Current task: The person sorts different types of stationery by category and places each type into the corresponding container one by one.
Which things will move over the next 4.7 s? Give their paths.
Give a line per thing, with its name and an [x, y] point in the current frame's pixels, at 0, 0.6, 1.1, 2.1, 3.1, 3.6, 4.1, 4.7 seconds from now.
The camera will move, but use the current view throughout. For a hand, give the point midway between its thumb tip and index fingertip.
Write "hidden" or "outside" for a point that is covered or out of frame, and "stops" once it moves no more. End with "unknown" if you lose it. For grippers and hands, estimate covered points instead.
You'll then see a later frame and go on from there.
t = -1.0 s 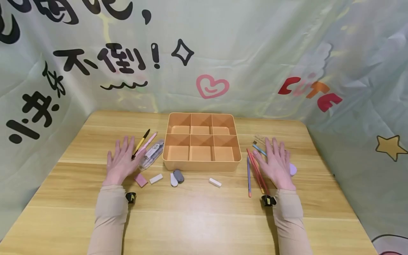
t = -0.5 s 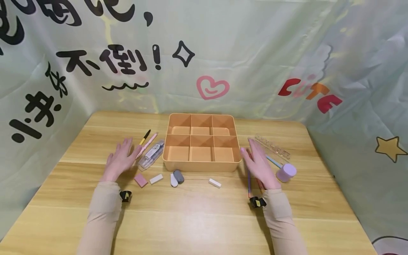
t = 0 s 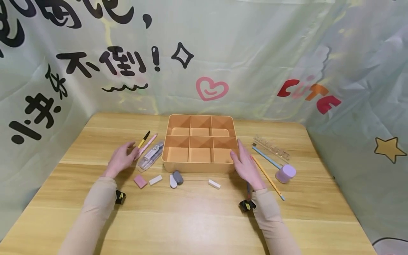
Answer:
yellow pen with black cap: [142, 143] [142, 143] [141, 144] [135, 139] [153, 121] [165, 125] [172, 127] [173, 131]
left hand: [139, 145] [138, 146] [138, 150] [134, 147] [150, 123] [162, 123] [170, 124] [173, 128]

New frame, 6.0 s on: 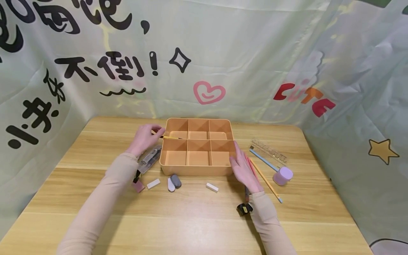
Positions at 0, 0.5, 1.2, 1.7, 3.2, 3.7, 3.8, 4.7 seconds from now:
pink pen: [144, 150] [144, 150] [144, 150] [145, 149] [138, 134] [145, 132] [147, 132] [160, 125]
left hand: [166, 130] [146, 134] [142, 150] [144, 154] [139, 138] [144, 132] [145, 131] [157, 124]

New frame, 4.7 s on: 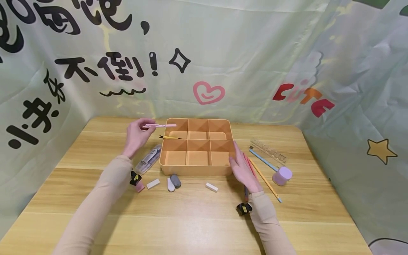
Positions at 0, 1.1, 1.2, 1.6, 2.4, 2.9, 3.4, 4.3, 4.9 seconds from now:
pink pen: [160, 125] [170, 131] [171, 132] [175, 134] stops
left hand: [157, 124] [169, 128] [170, 128] [170, 128] [153, 143] [149, 156] [150, 161] stops

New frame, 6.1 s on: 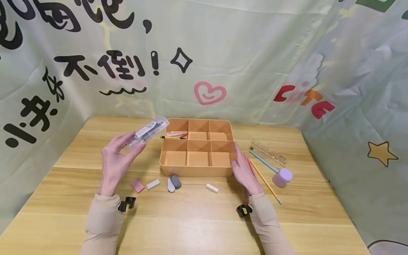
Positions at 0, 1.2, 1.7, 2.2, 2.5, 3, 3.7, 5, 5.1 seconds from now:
clear plastic compass case: [147, 132] [168, 151] [172, 151] [173, 154] [173, 155] [174, 159] stops
left hand: [142, 140] [166, 152] [170, 152] [172, 152] [173, 152] [178, 154] stops

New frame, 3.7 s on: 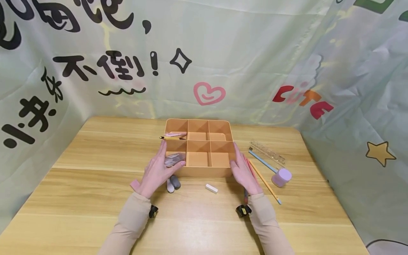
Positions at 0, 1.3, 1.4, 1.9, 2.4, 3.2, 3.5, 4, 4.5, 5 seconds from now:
purple cylindrical pencil sharpener: [282, 178] [282, 178] [282, 178] [282, 178] [279, 178] [279, 177] [277, 169] [263, 157] [243, 143] [222, 130]
right hand: [237, 151] [253, 141] [257, 142] [271, 157] [280, 176] [282, 176] [279, 170] [267, 156] [246, 142] [226, 128]

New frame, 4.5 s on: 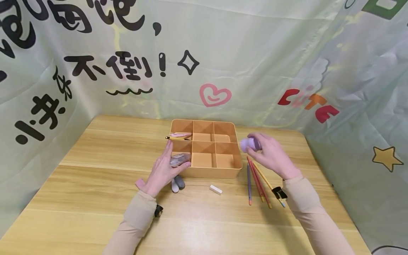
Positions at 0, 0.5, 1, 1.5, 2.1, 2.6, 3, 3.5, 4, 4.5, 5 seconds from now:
purple cylindrical pencil sharpener: [249, 145] [229, 131] [210, 128] [203, 131] [200, 133] [200, 134] stops
right hand: [251, 144] [232, 130] [213, 127] [205, 133] [203, 132] [203, 135] [201, 136] [201, 128] [211, 128] [237, 130] [265, 138]

